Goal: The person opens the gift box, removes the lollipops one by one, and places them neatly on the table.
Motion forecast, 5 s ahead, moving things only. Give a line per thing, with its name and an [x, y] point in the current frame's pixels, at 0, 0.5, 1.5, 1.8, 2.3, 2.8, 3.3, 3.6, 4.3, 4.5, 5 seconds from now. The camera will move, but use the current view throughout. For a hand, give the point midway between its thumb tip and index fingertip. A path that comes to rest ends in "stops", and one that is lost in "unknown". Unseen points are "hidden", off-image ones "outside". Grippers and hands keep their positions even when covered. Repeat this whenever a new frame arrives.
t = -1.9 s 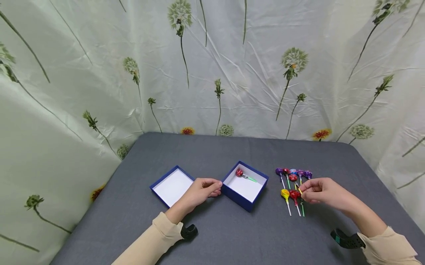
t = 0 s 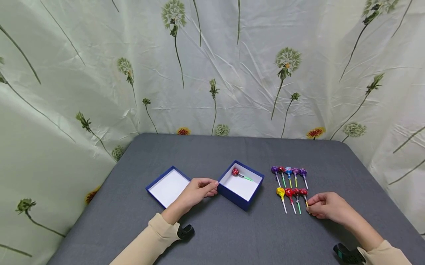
right hand: [307, 209] [306, 209] [307, 206] [309, 199] [299, 185] [279, 175] [259, 171] [251, 172] [241, 178] [240, 176] [244, 178]

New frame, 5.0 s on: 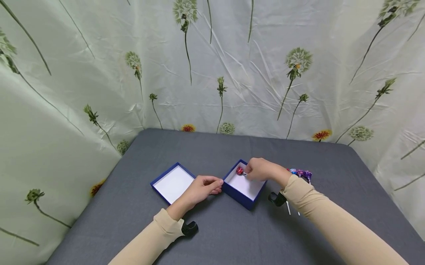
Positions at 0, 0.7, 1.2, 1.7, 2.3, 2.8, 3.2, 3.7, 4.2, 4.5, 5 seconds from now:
red lollipop with green stick: [244, 174] [242, 181] [242, 185] [242, 185] [241, 183] [241, 180] [244, 174] [254, 166] [265, 165] [273, 166] [287, 170]
right hand: [249, 178] [246, 183] [245, 189] [245, 189] [244, 187] [244, 184] [246, 179] [255, 172] [265, 171] [273, 172] [288, 176]

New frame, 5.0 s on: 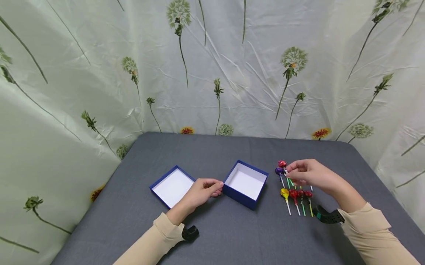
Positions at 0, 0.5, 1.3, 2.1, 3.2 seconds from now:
red lollipop with green stick: [285, 170] [299, 177] [313, 189] [319, 199] [317, 200]
right hand: [286, 176] [300, 183] [314, 195] [320, 206] [317, 207]

